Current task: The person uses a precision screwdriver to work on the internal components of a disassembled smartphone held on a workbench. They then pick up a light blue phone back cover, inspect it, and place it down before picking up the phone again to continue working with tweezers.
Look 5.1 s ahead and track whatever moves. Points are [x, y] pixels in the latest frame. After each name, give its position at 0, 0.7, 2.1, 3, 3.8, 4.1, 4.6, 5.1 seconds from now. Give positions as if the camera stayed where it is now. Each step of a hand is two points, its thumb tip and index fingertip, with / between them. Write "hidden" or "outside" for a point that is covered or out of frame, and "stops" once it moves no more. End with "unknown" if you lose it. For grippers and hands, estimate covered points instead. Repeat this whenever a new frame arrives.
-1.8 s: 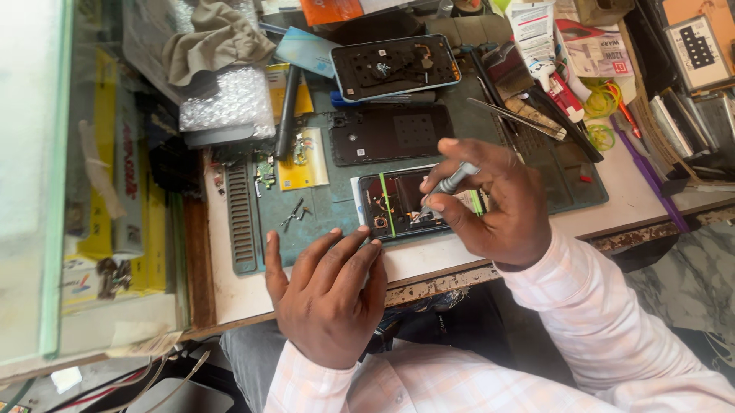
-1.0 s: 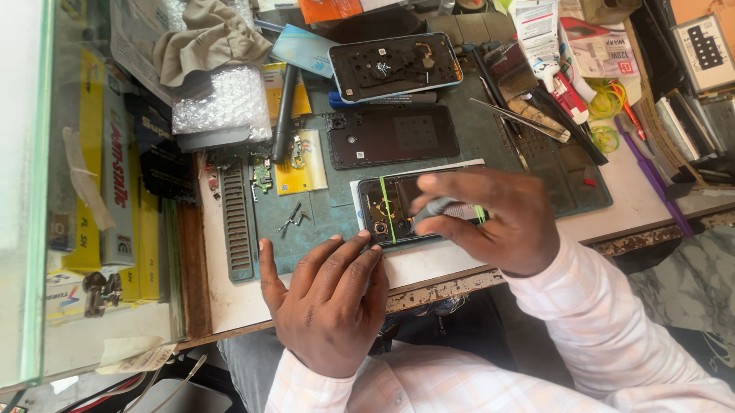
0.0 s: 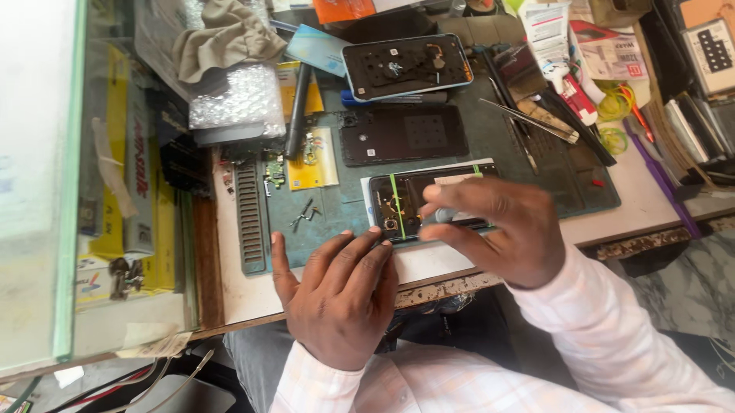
silver precision screwdriver: [443, 215] [440, 214] [456, 217] [441, 227] [439, 235] [439, 229] [425, 195] [415, 204]
left hand: [386, 257]/[385, 248] [382, 257]/[381, 247] [382, 259]/[379, 252] [378, 259]/[379, 253] [373, 267]/[379, 258] [385, 267]/[373, 239] [383, 262]/[372, 246] [384, 261]/[371, 247]
right hand: [427, 235]/[434, 180] [424, 230]/[432, 179] [438, 229]/[463, 168] [434, 241]/[460, 185] [429, 251]/[458, 202] [431, 243]/[462, 191] [407, 210]/[419, 153] [397, 225]/[403, 166]

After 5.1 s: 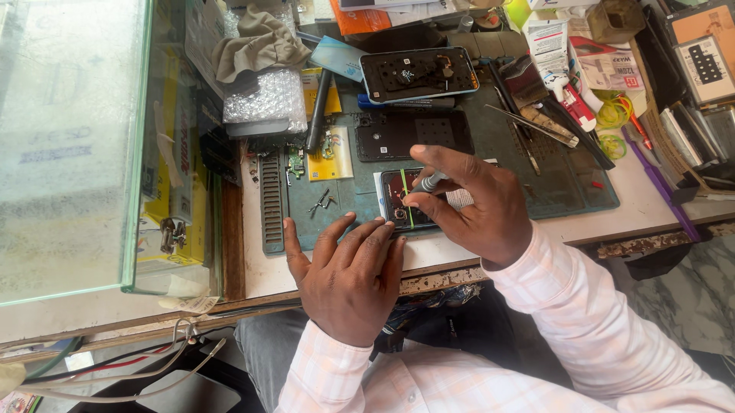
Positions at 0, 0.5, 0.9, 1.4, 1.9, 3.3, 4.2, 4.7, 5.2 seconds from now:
silver precision screwdriver: [428, 182] [432, 176] [422, 180] [417, 175] [423, 180] hidden hidden hidden [516, 151]
opened smartphone with green rubber bands: [439, 196] [439, 196] [439, 196] [439, 196] [439, 196] [435, 193] [500, 106] [545, 78] [560, 72]
left hand: [398, 239]/[386, 226] [399, 239]/[390, 227] [399, 237]/[391, 224] [397, 237]/[389, 225] [397, 237]/[389, 224] [391, 237]/[379, 218] [398, 245]/[380, 215] [408, 251]/[385, 224] [407, 249]/[386, 223]
right hand: [411, 203]/[419, 147] [419, 194]/[423, 139] [418, 202]/[409, 141] [411, 203]/[406, 130] [413, 195]/[407, 145] [461, 234]/[432, 157] [532, 130]/[465, 93] [598, 63]/[518, 72] [602, 61]/[542, 61]

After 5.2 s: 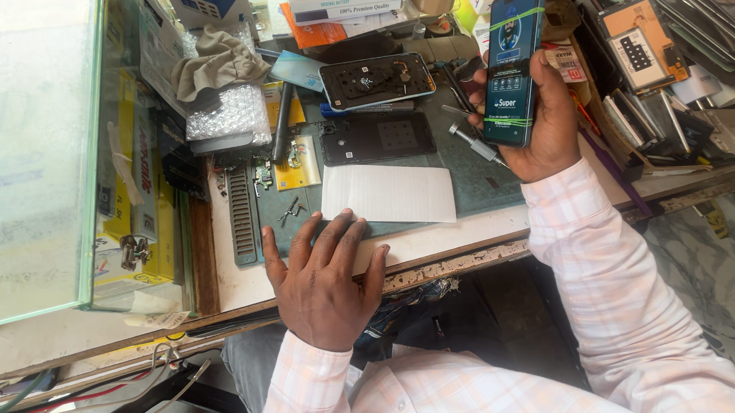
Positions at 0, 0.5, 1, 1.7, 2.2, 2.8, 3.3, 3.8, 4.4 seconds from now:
opened smartphone with green rubber bands: [512, 69] [515, 71] [515, 74] [422, 159] [396, 193] [402, 194] stops
light blue phone back cover with black inside: [378, 137] [378, 137] [378, 137] [378, 137] [378, 137] [378, 137] [375, 136] [383, 113] [394, 309]
left hand: [382, 250]/[359, 227] [382, 249]/[360, 228] [381, 250]/[360, 228] [378, 250]/[358, 227] [365, 243]/[350, 232] [367, 242]/[353, 233] [365, 242]/[352, 234] [364, 244]/[347, 229] [322, 333]/[357, 320]
right hand: [548, 57]/[496, 60] [561, 56]/[489, 60] [562, 65]/[486, 66] [429, 214]/[411, 132] [403, 235]/[380, 163] [415, 156]/[407, 121] [421, 151]/[409, 122] [445, 109]/[441, 96] [451, 303]/[449, 301]

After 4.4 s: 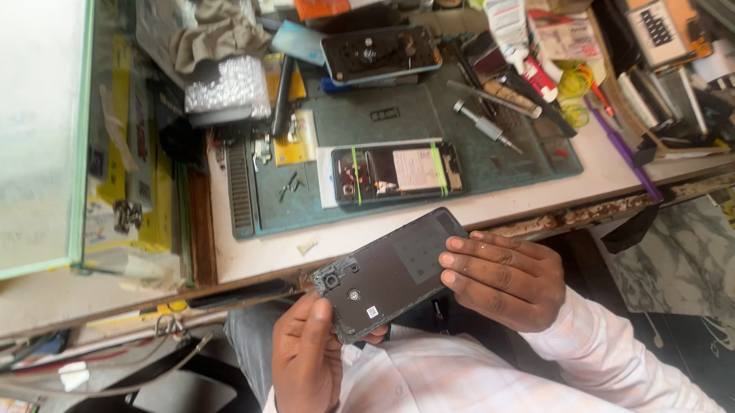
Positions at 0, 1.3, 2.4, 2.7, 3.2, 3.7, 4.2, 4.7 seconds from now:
light blue phone back cover with black inside: [390, 273] [423, 333] [413, 331] [410, 329] [408, 333] [406, 334] [403, 334] [400, 331]
left hand: [319, 301]/[355, 291] [363, 330]/[378, 312] [353, 346]/[352, 341] [350, 342]/[347, 336] [348, 343]/[342, 340] [349, 334]/[345, 311] [345, 332]/[343, 328] [343, 331]/[343, 310]
right hand: [449, 275]/[447, 271] [477, 303]/[459, 301] [460, 354]/[464, 349] [458, 359]/[460, 353] [459, 369]/[460, 361] [452, 323]/[451, 307] [443, 325]/[441, 309] [441, 319]/[437, 306]

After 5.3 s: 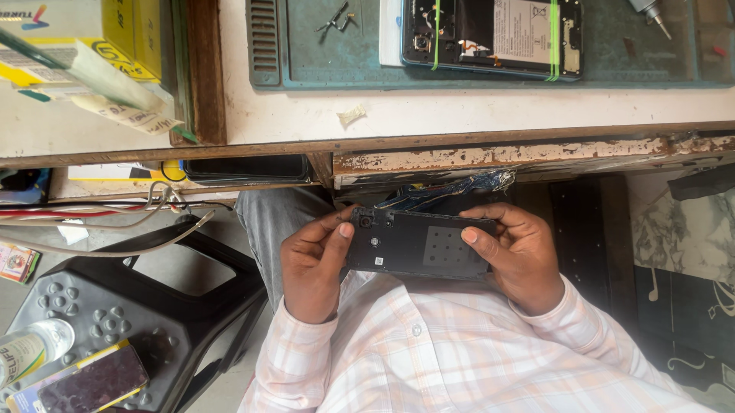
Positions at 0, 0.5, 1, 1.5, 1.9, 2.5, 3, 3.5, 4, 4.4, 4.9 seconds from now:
light blue phone back cover with black inside: [420, 243] [420, 249] [419, 244] [414, 248] [411, 248] [416, 249] [423, 254] [415, 258] [417, 239] [422, 240] [418, 244]
left hand: [348, 229]/[356, 212] [350, 233]/[353, 222] [347, 230]/[355, 214] [343, 241]/[344, 232] [343, 248]/[336, 243] [348, 251]/[341, 231] [364, 269]/[354, 262] [397, 288]/[388, 285] [407, 302]/[410, 286] [409, 291]/[401, 271] [410, 282]/[401, 277]
right hand: [470, 236]/[463, 220] [463, 246]/[460, 227] [466, 245]/[464, 225] [465, 274]/[473, 266] [458, 281]/[467, 277] [465, 256]/[469, 235] [460, 259]/[464, 244] [451, 263]/[457, 245] [422, 286]/[428, 273] stops

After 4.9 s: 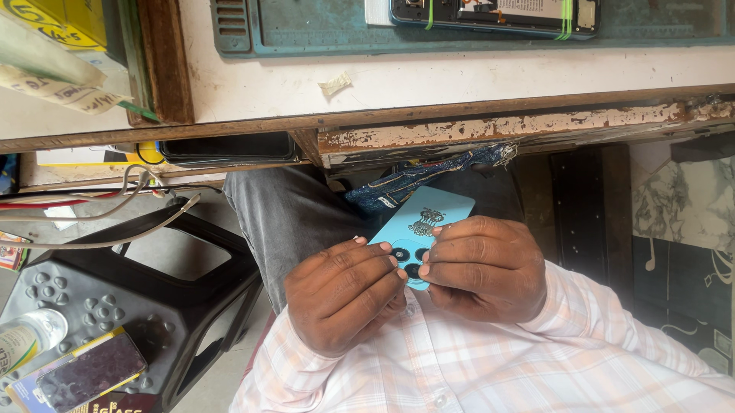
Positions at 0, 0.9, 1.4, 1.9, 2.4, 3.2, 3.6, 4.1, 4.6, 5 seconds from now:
light blue phone back cover with black inside: [418, 234] [429, 248] [423, 251] [417, 258] [418, 256] [421, 249] [409, 235] [404, 231] [398, 224] [400, 226]
left hand: [409, 275]/[399, 272] [393, 284]/[395, 267] [394, 283]/[390, 269] [382, 265]/[386, 251] [370, 243]/[370, 238] [356, 230]/[364, 225] [346, 226]/[358, 221] [340, 224]/[354, 224] [333, 220]/[344, 210] [334, 219]/[345, 210]
right hand: [419, 278]/[425, 270] [424, 277]/[431, 263] [421, 270]/[425, 258] [427, 266]/[423, 241] [424, 265]/[415, 230] [451, 233]/[446, 229] [495, 204]/[457, 210] [492, 212]/[473, 222] [477, 236]/[473, 235] [484, 233]/[480, 238]

